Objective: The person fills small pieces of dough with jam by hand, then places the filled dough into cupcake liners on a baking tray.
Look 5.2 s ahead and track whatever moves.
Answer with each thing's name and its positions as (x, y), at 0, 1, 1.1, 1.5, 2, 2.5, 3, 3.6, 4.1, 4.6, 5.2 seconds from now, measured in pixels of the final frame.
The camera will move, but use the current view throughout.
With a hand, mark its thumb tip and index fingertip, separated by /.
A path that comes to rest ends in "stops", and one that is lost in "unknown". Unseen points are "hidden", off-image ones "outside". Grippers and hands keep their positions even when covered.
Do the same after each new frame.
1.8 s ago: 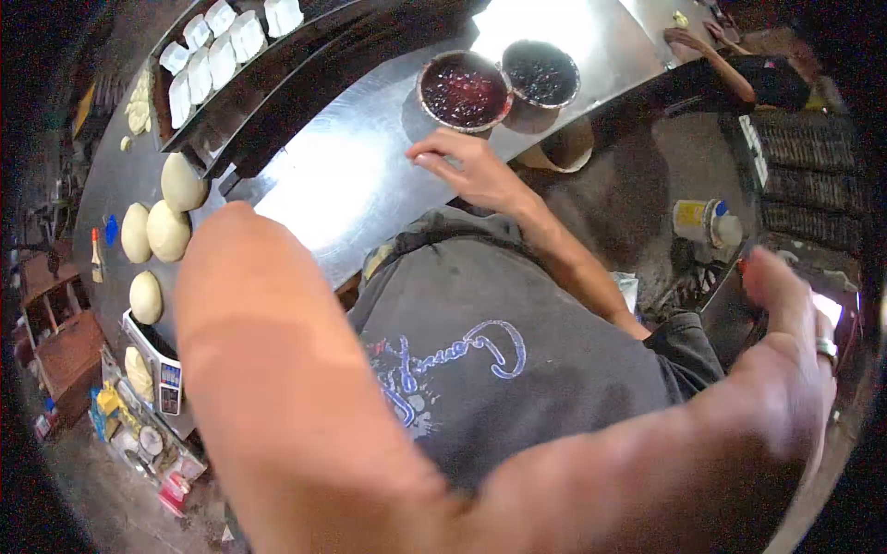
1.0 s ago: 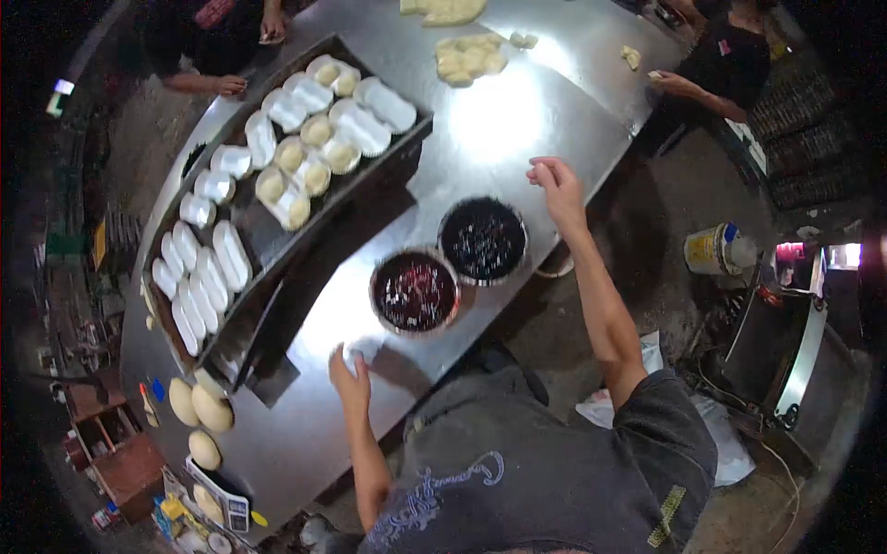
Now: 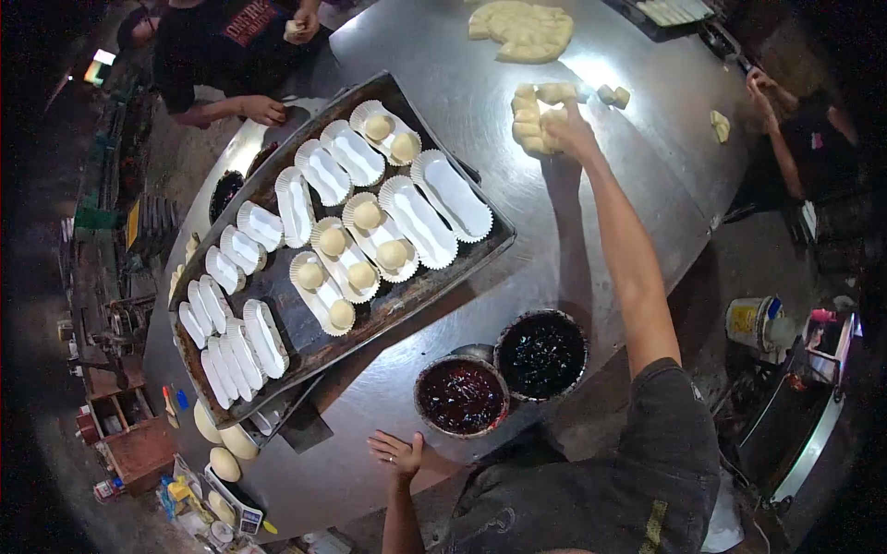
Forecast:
cluster of cut dough pieces: (538, 120) (338, 514) (358, 474) stops
small dough piece: hidden hidden hidden (375, 419) (371, 503) (459, 423) (469, 405) (428, 402) (357, 467) (335, 510) (311, 486)
left hand: (421, 437)/(376, 433) (345, 502)/(344, 490) (336, 511)/(335, 500) (326, 521)/(327, 504) outside (464, 483)/(400, 452) (406, 439)/(429, 425) (409, 491)/(399, 465) (334, 544)/(322, 519) outside/(289, 546) (278, 548)/(279, 536)
right hand: (546, 128)/(561, 106) (343, 496)/(336, 479) (371, 450)/(365, 436) (351, 480)/(347, 461) (362, 546)/(358, 538) (435, 454)/(438, 449) (448, 429)/(447, 412) (426, 470)/(397, 465) (348, 541)/(339, 525) outside/(311, 551) (278, 544)/(282, 535)

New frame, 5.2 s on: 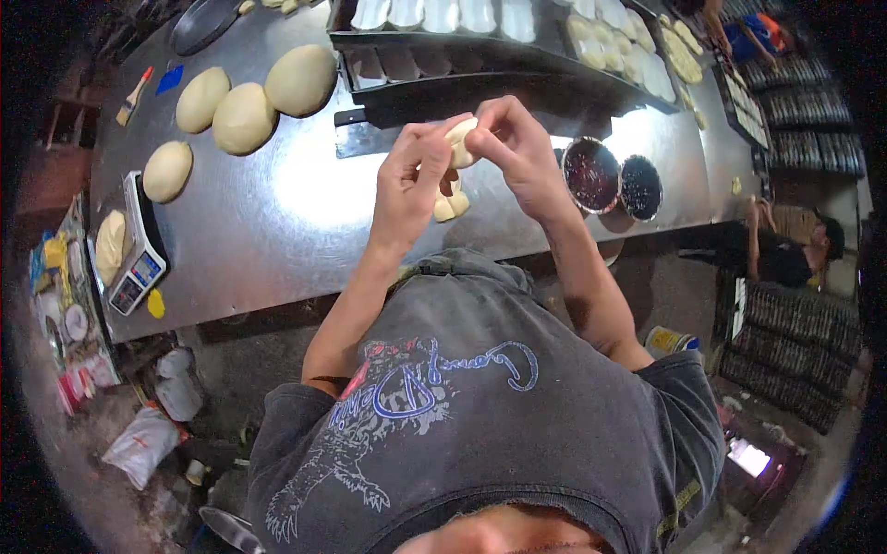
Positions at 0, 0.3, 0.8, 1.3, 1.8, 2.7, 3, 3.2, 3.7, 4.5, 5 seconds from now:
small dough piece: (462, 141) (450, 148) (453, 155) (464, 186) hidden hidden hidden (512, 26) stops
small dough piece: hidden hidden hidden hidden hidden hidden (553, 197) (564, 196) (611, 191) (634, 185) (656, 179)
left hand: (448, 145)/(463, 129) (476, 154)/(447, 95) (450, 120)/(467, 147) (494, 139)/(490, 120) (366, 133)/(383, 123) (435, 238)/(440, 198) (437, 239)/(440, 198) (469, 219)/(453, 185) (629, 189)/(634, 173) (588, 183)/(586, 169) (617, 181)/(618, 166)
right hand: (464, 133)/(478, 128) (456, 134)/(459, 127) (463, 164)/(469, 149) (484, 142)/(457, 146) (510, 28)/(508, 23) (457, 204)/(454, 190) (551, 192)/(556, 187) (573, 199)/(565, 195) (586, 189)/(582, 170) (632, 188)/(634, 188) (671, 173)/(659, 172)

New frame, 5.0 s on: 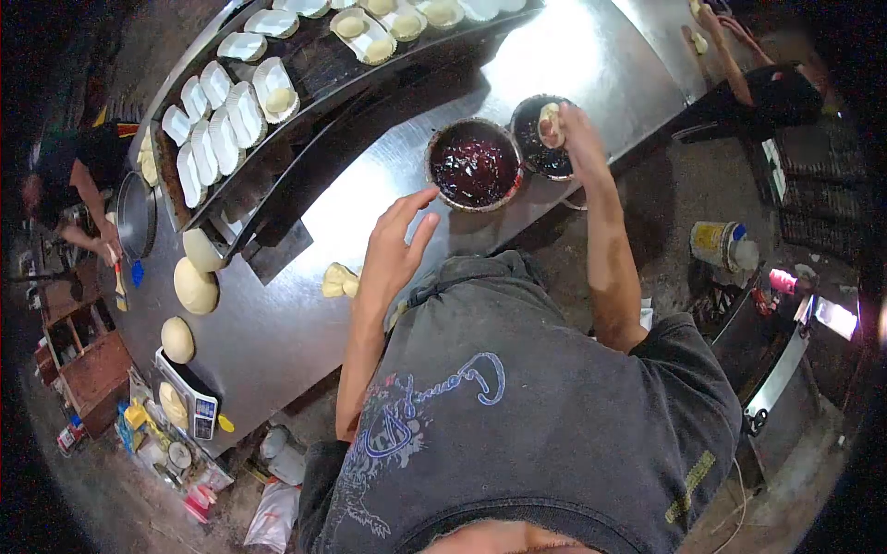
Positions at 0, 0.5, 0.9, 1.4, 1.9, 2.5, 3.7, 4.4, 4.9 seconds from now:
small dough piece: (550, 125) (534, 137) (539, 141) (287, 314) (282, 342) (253, 351) (268, 359) (318, 325) (181, 275)
left hand: (434, 218)/(433, 193) (415, 276)/(415, 253) (369, 314)/(367, 289) (310, 340)/(311, 316) (274, 353)/(283, 332) (237, 339)/(249, 319) (234, 362)/(277, 335) (249, 328)/(227, 304) (198, 335)/(199, 323)
right hand: (565, 105)/(552, 110) (536, 120)/(540, 127) (543, 117)/(531, 130) (303, 315)/(279, 295) (299, 338)/(307, 344) (258, 376)/(255, 368) (257, 350)/(254, 337) (304, 318)/(317, 325) (172, 281)/(179, 266)

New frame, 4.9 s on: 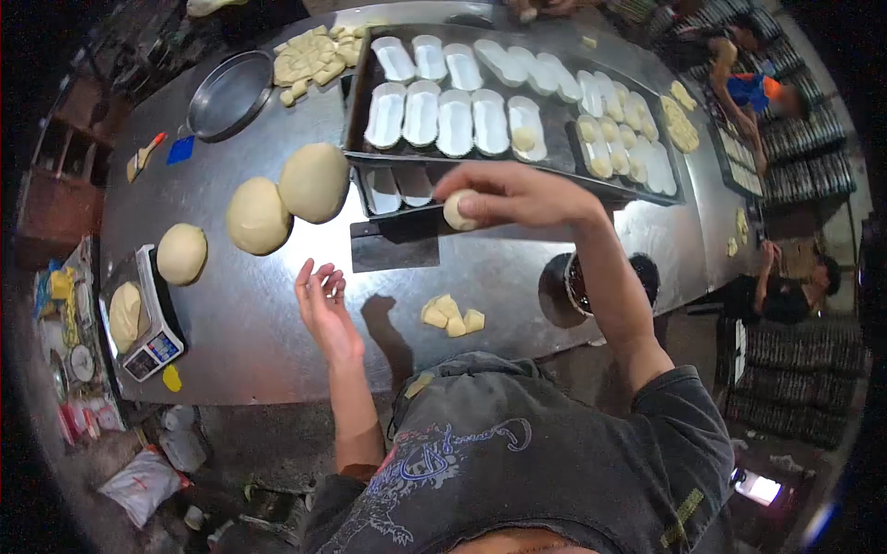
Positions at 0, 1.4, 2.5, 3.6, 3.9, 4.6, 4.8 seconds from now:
small dough piece: hidden (469, 320) hidden (560, 293) (540, 300) (498, 333) (484, 329)
left hand: (313, 276)/(311, 261) outside (606, 372)/(605, 348) (549, 343)/(549, 323) (548, 351)/(544, 319) (507, 362)/(512, 333) (501, 342)/(499, 302)
right hand: (461, 207)/(441, 195) (468, 340)/(477, 327) (582, 357)/(578, 338) (568, 300)/(568, 295) (594, 313)/(570, 304) (523, 364)/(519, 345) (504, 369)/(503, 356)

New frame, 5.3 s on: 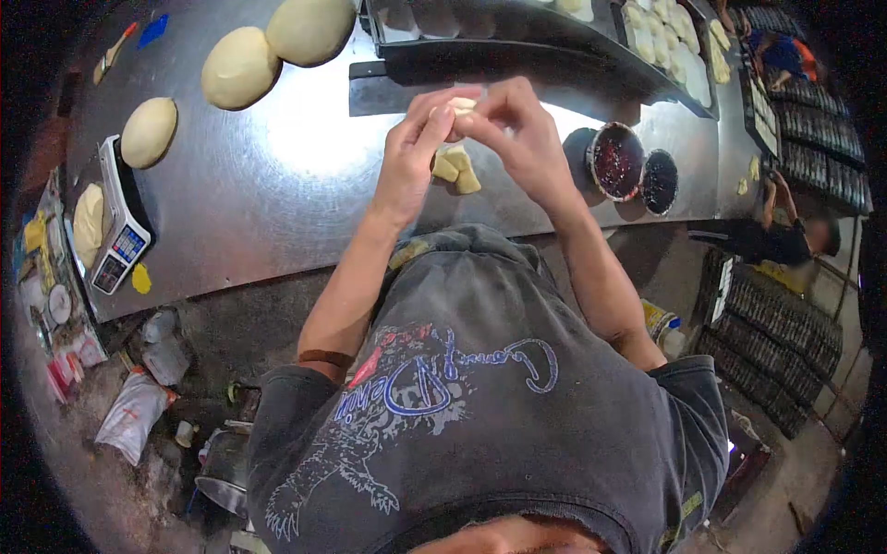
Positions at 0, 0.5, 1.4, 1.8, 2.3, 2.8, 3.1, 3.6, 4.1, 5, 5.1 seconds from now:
small dough piece: (460, 108) (421, 82) hidden hidden hidden outside stops
small dough piece: hidden hidden hidden hidden (460, 174) (564, 196) (656, 192) (648, 226) (603, 172) (659, 161) (652, 167)
left hand: (442, 105)/(473, 100) (385, 44)/(411, 43) (303, 30)/(307, 16) (398, 92)/(405, 84) (447, 171)/(459, 150) (570, 146)/(564, 124) (685, 206)/(680, 164) (646, 224)/(664, 180) (585, 151)/(566, 151) (645, 163)/(638, 143) (643, 182)/(633, 154)
right hand: (462, 126)/(475, 110) (407, 77)/(403, 53) outside (462, 95)/(458, 91) (460, 182)/(466, 162) (572, 218)/(572, 186) (632, 196)/(637, 181) (664, 214)/(654, 209) (604, 175)/(600, 170) (668, 185)/(665, 150) (653, 188)/(659, 155)

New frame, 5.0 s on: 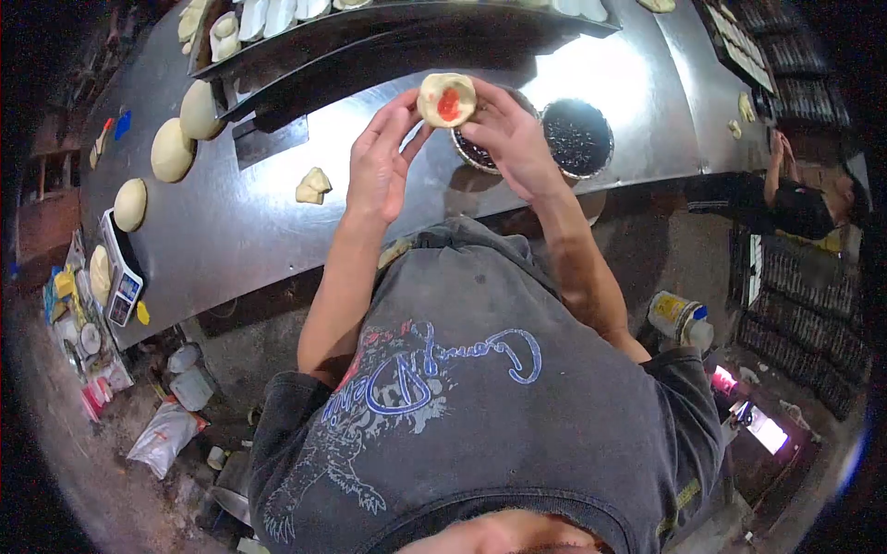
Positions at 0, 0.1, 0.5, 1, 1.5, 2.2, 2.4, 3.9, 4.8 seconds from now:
cluster of cut dough pieces: (313, 186) (313, 186) (313, 186) (313, 186) (313, 186) (313, 186) (313, 186) (304, 202) (357, 205)
small dough piece: (446, 100) (433, 111) (349, 189) (277, 221) (242, 187) (208, 152) hidden hidden hidden
small dough piece: hidden hidden hidden hidden hidden hidden hidden (396, 230) (437, 210)
left hand: (406, 112)/(415, 94) (409, 136)/(406, 110) (328, 189)/(337, 166) (261, 201)/(255, 165) (250, 170)/(272, 150) (198, 131)/(232, 129) (191, 136)/(210, 111) (307, 205)/(313, 197) (462, 229)/(459, 161)
right hand: (465, 122)/(464, 82) (447, 136)/(447, 93) (354, 176)/(359, 184) (275, 224)/(275, 205) (267, 162)/(284, 153) (202, 136)/(215, 117) (200, 149)/(216, 141) (391, 222)/(393, 212) (453, 186)/(447, 157)

